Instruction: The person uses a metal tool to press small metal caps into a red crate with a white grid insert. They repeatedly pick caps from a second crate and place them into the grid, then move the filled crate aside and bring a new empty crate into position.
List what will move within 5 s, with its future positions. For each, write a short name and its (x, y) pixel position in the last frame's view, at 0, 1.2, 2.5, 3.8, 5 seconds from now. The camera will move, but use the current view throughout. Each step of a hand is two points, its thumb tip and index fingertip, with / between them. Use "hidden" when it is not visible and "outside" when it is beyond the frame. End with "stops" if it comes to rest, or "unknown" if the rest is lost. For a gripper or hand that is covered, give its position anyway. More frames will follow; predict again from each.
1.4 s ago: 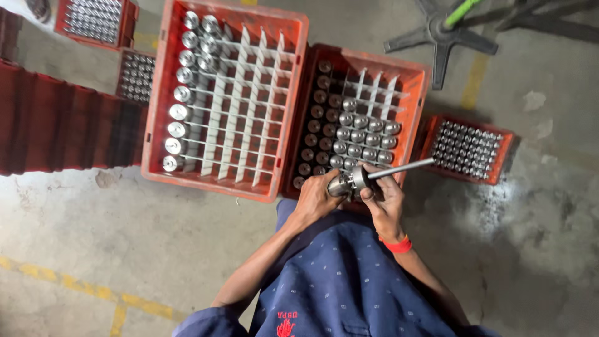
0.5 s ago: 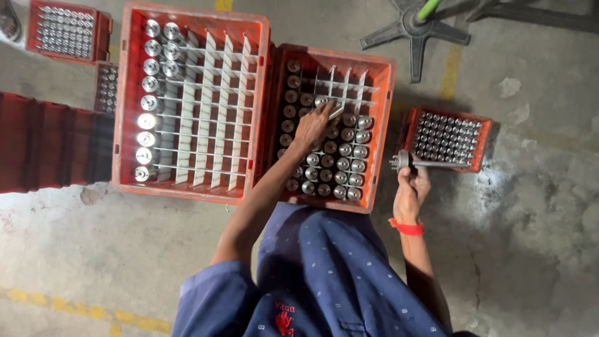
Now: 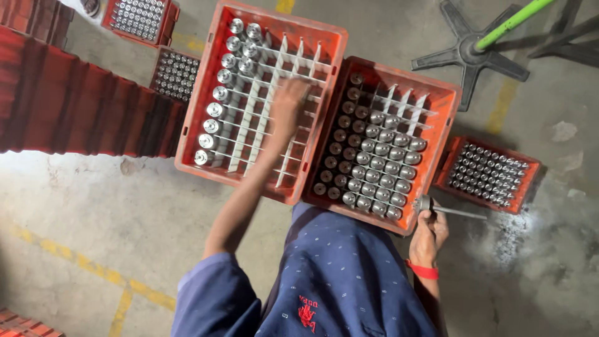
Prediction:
metal pin tool with long rod handle: (438, 208) (391, 199) (442, 191) (395, 204) (434, 205)
shiny cylindrical metal cap: (246, 66) (359, 201) (406, 126) stops
shiny cylindrical metal cap: (250, 49) (250, 49) (250, 52) (368, 205) (423, 130)
left hand: (302, 96)/(309, 83) (357, 208)/(361, 191) (261, 59)/(245, 38) (370, 219)/(373, 203) (262, 38)/(247, 14)
right hand: (424, 209)/(429, 199) (374, 209)/(382, 186) (423, 194)/(428, 184) (380, 216)/(387, 194) (412, 210)/(424, 194)

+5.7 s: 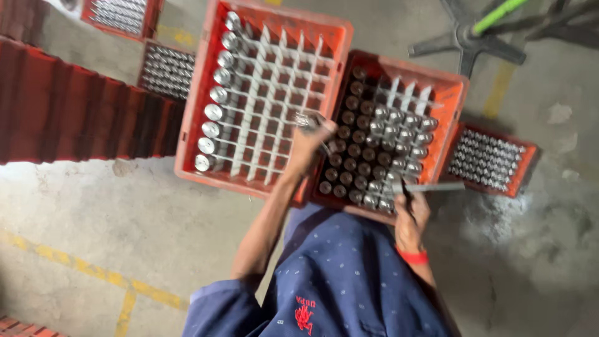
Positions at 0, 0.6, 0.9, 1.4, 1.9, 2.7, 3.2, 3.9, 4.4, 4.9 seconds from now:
metal pin tool with long rod handle: (415, 188) (398, 193) (471, 182) (446, 205) (436, 181) (417, 182) (434, 189) (437, 207) (423, 182) (403, 186)
shiny cylindrical metal cap: (309, 123) (372, 201) (375, 122) (372, 92) stops
shiny cylindrical metal cap: (202, 163) (202, 163) (202, 163) (202, 163) (201, 158) (369, 187) (390, 187) (376, 76) stops
shiny cylindrical metal cap: (206, 145) (206, 145) (206, 145) (206, 145) (206, 145) (206, 145) (206, 145) (206, 145) (205, 145) (339, 182)
left hand: (332, 124)/(325, 119) (376, 215)/(377, 194) (380, 130)/(368, 112) (348, 137)/(356, 118) (204, 161)/(194, 157) (366, 193)/(366, 179) (377, 210)/(379, 179) (342, 135)/(347, 118) (215, 149)/(202, 135) (343, 184)/(337, 172)
right hand: (397, 193)/(402, 178) (389, 210)/(390, 186) (448, 187)/(459, 174) (429, 209)/(436, 195) (417, 192)/(424, 173) (399, 196)/(404, 173) (421, 195)/(424, 181) (422, 209)/(429, 197) (406, 192)/(412, 178) (388, 197)/(393, 177)

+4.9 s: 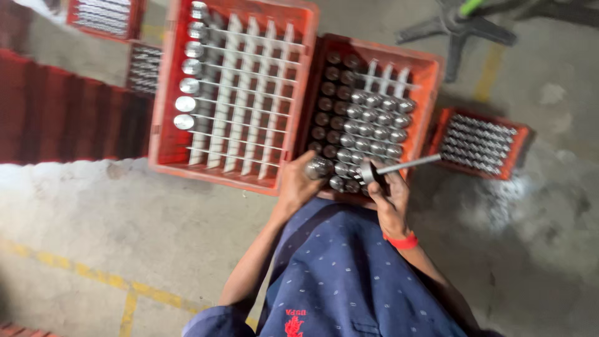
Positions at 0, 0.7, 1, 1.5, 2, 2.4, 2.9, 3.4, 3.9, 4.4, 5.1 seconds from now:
metal pin tool with long rod handle: (384, 170) (429, 174) (436, 178) (426, 190) (409, 182) (390, 169) (390, 185) (428, 180) (423, 186) (399, 181) (383, 189)
shiny cylindrical metal cap: (317, 168) (365, 162) (359, 80) stops
shiny cylindrical metal cap: (183, 122) (183, 122) (183, 122) (183, 122) (176, 125) (337, 176) (362, 191) (375, 83) stops
shiny cylindrical metal cap: (185, 104) (185, 104) (185, 104) (185, 104) (185, 104) (185, 104) (185, 104) (185, 104) (192, 104) (178, 112) (356, 195)
left hand: (325, 172)/(318, 160) (371, 175)/(365, 151) (350, 88)/(369, 67) (215, 126)/(213, 103) (184, 132)/(162, 120) (338, 183)/(338, 167) (366, 205)/(364, 187) (358, 96)/(386, 77) (205, 106)/(185, 88) (195, 128)/(186, 103) (355, 209)/(361, 191)
right hand: (369, 182)/(374, 162) (413, 180)/(414, 167) (420, 185)/(427, 171) (409, 194)/(413, 180) (396, 189)/(400, 174) (373, 184)/(378, 163) (379, 198)/(384, 177) (412, 184)/(420, 171) (403, 192)/(411, 175) (382, 189)/(388, 173) (373, 203)/(375, 180)

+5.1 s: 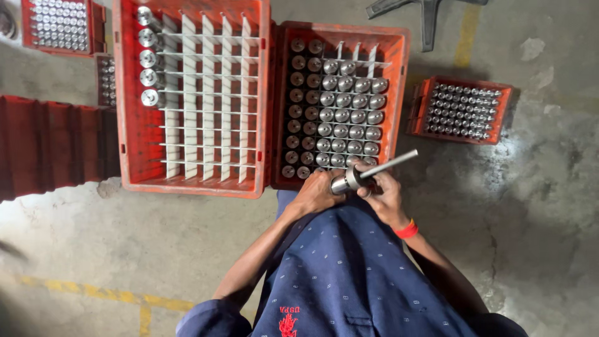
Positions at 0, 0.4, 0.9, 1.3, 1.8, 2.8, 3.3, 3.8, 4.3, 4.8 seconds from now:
metal pin tool with long rod handle: (367, 174) (410, 156) (411, 164) (403, 152) (371, 157) (436, 154) (413, 168) (389, 158) (370, 153) (380, 162)
shiny cylindrical metal cap: (341, 184) (359, 158) (332, 50) stops
shiny cylindrical metal cap: (150, 97) (150, 97) (150, 97) (159, 96) (227, 131) (343, 61) (350, 51) stops
shiny cylindrical metal cap: (148, 77) (148, 77) (148, 77) (148, 77) (148, 77) (148, 77) (148, 77) (150, 78) (318, 161) (351, 173)
left hand: (343, 197)/(347, 179) (358, 168)/(360, 148) (309, 86)/(320, 57) (173, 96)/(148, 82) (256, 131)/(251, 134) (346, 75)/(342, 45) (251, 81)/(250, 66) (165, 80)/(139, 70) (324, 167)/(323, 154) (359, 189)/(356, 171)
right hand: (358, 190)/(358, 166) (400, 167)/(403, 150) (399, 168)/(402, 156) (388, 160)/(391, 146) (357, 168)/(359, 150) (418, 157)/(424, 146) (399, 173)/(404, 160) (375, 166)/(379, 153) (356, 169)/(358, 147) (373, 170)/(375, 154)

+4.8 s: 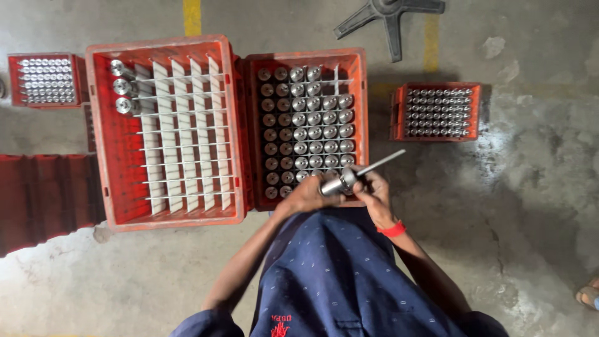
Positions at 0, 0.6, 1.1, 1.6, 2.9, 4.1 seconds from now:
metal pin tool with long rod handle: (360, 172) (394, 172) (378, 168) (363, 168) (391, 170) (346, 163)
shiny cylindrical metal cap: (331, 186) (330, 87) hidden hidden (330, 88) (330, 88)
shiny cylindrical metal cap: (124, 105) (124, 105) (130, 104) (192, 148) (327, 71) (329, 72)
shiny cylindrical metal cap: (121, 86) (121, 86) (121, 86) (121, 86) (121, 86) (280, 158)
left hand: (343, 201)/(338, 184) (317, 108)/(327, 86) (146, 97)/(120, 88) (178, 151)/(204, 131) (318, 86)/(327, 66) (292, 162)/(286, 153)
right hand: (355, 180)/(354, 165) (383, 178)/(386, 165) (366, 175)/(367, 163) (349, 179)/(350, 163) (378, 174)/(380, 164) (335, 178)/(336, 159)

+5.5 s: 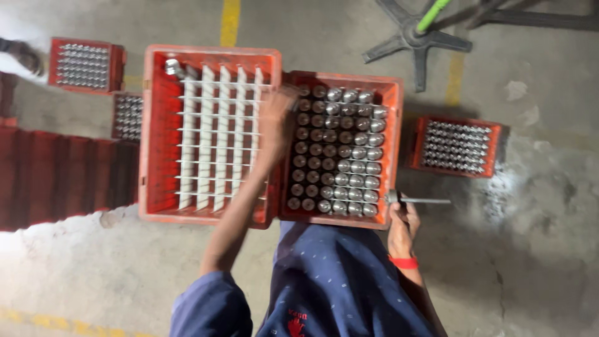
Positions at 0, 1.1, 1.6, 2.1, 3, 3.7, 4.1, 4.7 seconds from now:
metal pin tool with long rod handle: (407, 199) (370, 187) (368, 205) (442, 191) (370, 199) (361, 210) (357, 213) (348, 229)
shiny cylindrical metal cap: (172, 66) (327, 192) (343, 211) (364, 134) (376, 100) hidden hidden hidden
left hand: (290, 108)/(299, 93) (332, 197)/(328, 185) (343, 220)/(343, 204) (371, 142)/(361, 119) (366, 202)/(355, 162) (303, 183)/(285, 174) (329, 211)/(320, 196) (311, 214)/(311, 194)
right hand: (393, 202)/(397, 191) (356, 203)/(360, 185) (359, 218)/(361, 196) (425, 193)/(429, 182) (360, 199)/(356, 199) (355, 185)/(343, 206) (346, 195)/(332, 202) (340, 209)/(331, 205)

